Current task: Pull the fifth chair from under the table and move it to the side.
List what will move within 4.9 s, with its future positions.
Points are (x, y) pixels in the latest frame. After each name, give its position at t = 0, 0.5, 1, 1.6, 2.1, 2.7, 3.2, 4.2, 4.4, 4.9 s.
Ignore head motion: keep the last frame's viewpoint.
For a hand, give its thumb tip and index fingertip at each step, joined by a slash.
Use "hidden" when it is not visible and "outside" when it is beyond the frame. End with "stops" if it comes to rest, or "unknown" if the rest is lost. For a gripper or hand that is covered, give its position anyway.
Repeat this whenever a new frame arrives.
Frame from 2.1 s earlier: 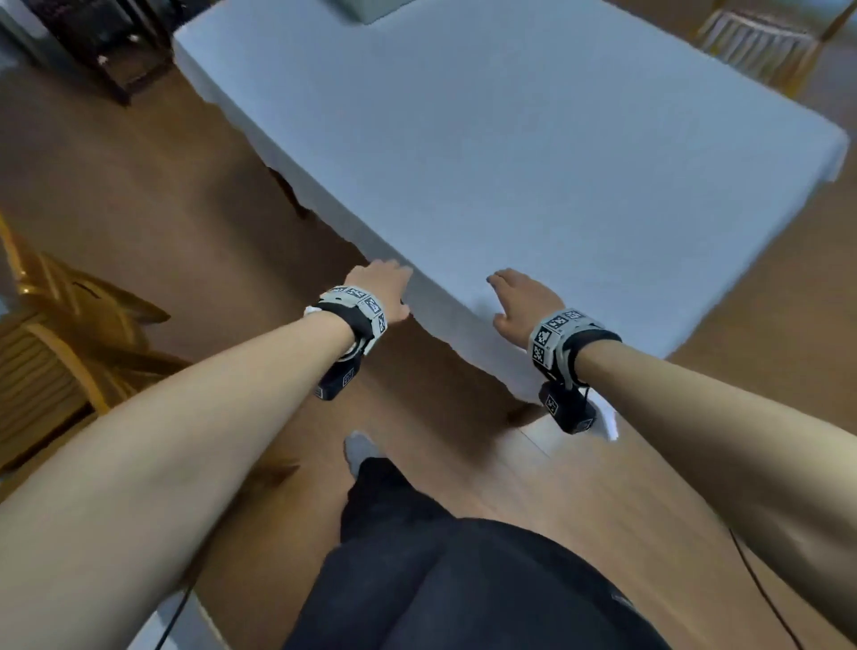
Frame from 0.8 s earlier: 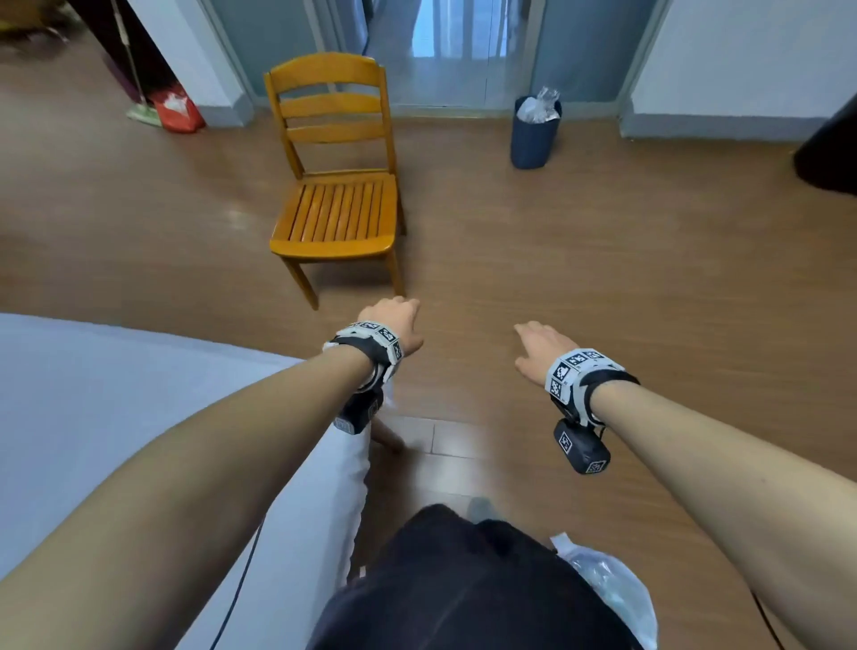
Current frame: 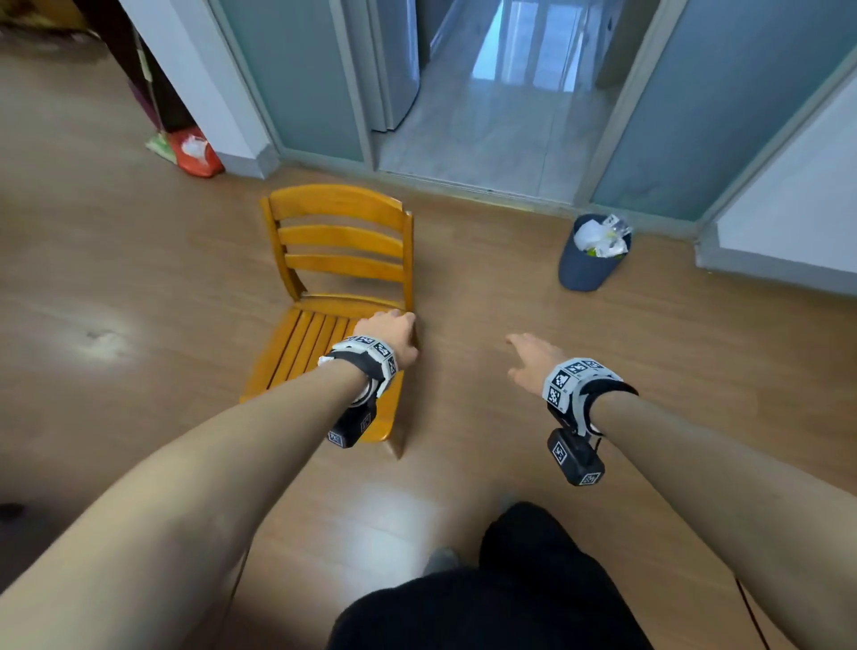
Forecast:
wooden slatted chair: (337, 308) (337, 308) (337, 308) (337, 308) (339, 321) (333, 327) (306, 364) (333, 414) (361, 428) (428, 525)
left hand: (413, 348)/(409, 321) (389, 200)/(372, 187) (340, 179)/(320, 182) (343, 191)/(332, 210) (350, 186)/(347, 219) (362, 200)/(360, 212) (305, 249)/(309, 250) (305, 291)/(315, 291) (336, 305)/(339, 314) (440, 409)/(434, 441)
right hand: (512, 366)/(509, 334) (457, 188)/(444, 175) (381, 149)/(362, 148) (312, 164)/(293, 181) (323, 195)/(312, 222) (309, 200)/(308, 206) (255, 241)/(237, 256) (237, 323)/(234, 333) (266, 341)/(270, 352) (356, 440)/(374, 459)

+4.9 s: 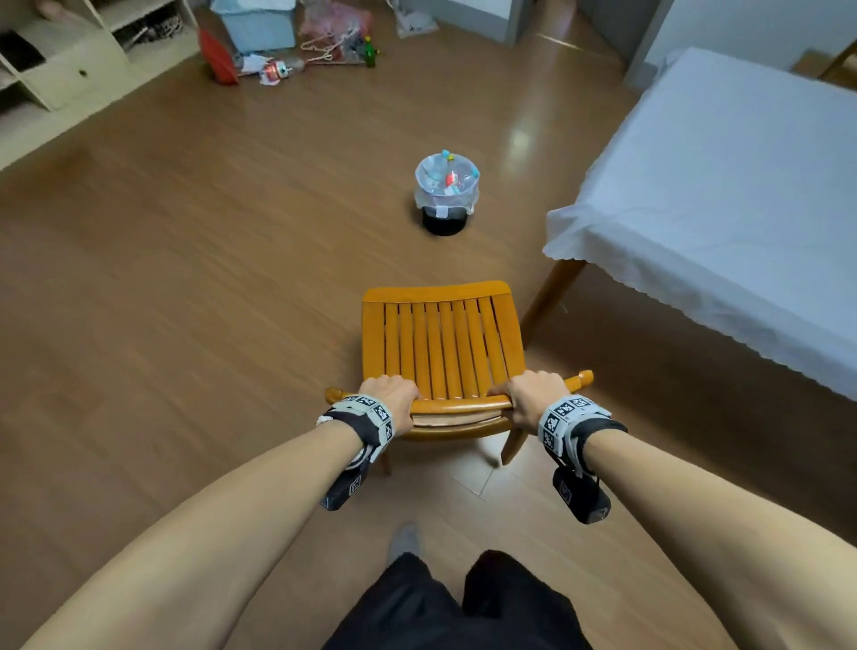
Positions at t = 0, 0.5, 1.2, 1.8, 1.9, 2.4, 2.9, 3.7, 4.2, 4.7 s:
wooden slatted chair: (446, 373) (445, 279) (351, 205) (320, 142) (323, 129) (342, 82) (368, 43) (463, 11) (531, 4) outside
left hand: (404, 412)/(421, 390) (398, 265)/(415, 257) (292, 179)/(306, 179) (250, 106)/(270, 105) (254, 90)/(274, 92) (276, 21)/(294, 28) outside outside outside outside
right hand: (500, 407)/(484, 389) (476, 277)/(466, 265) (362, 179)/(354, 179) (315, 111)/(310, 110) (317, 96)/(311, 96) (330, 34)/(330, 39) outside outside outside outside

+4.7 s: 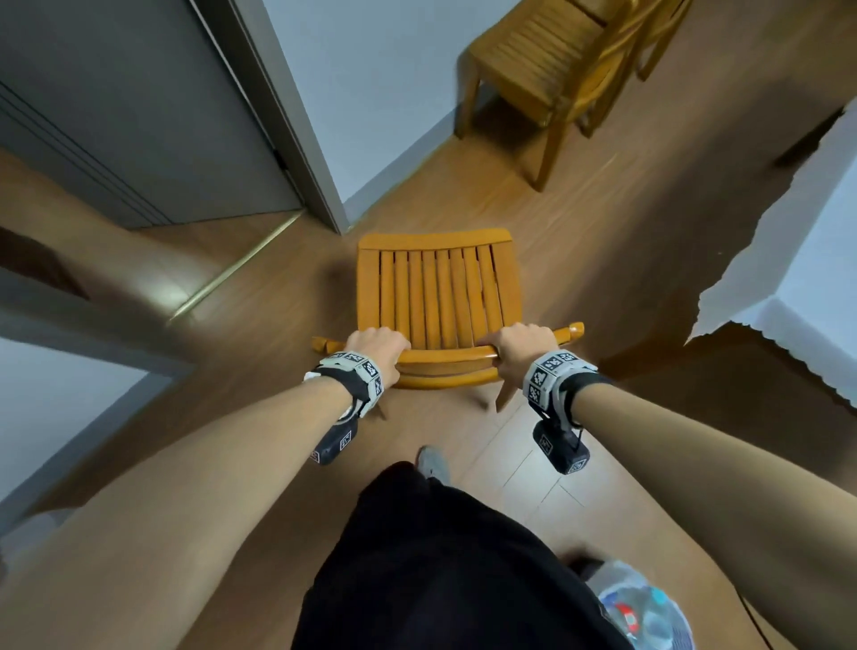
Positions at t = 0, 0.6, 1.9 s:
wooden slatted chair: (439, 314) (471, 129) (537, 45)
left hand: (387, 363)/(406, 354) (447, 178)/(457, 173) (558, 109)/(549, 104)
right hand: (498, 360)/(478, 356) (524, 166)/(508, 167) (597, 76)/(586, 80)

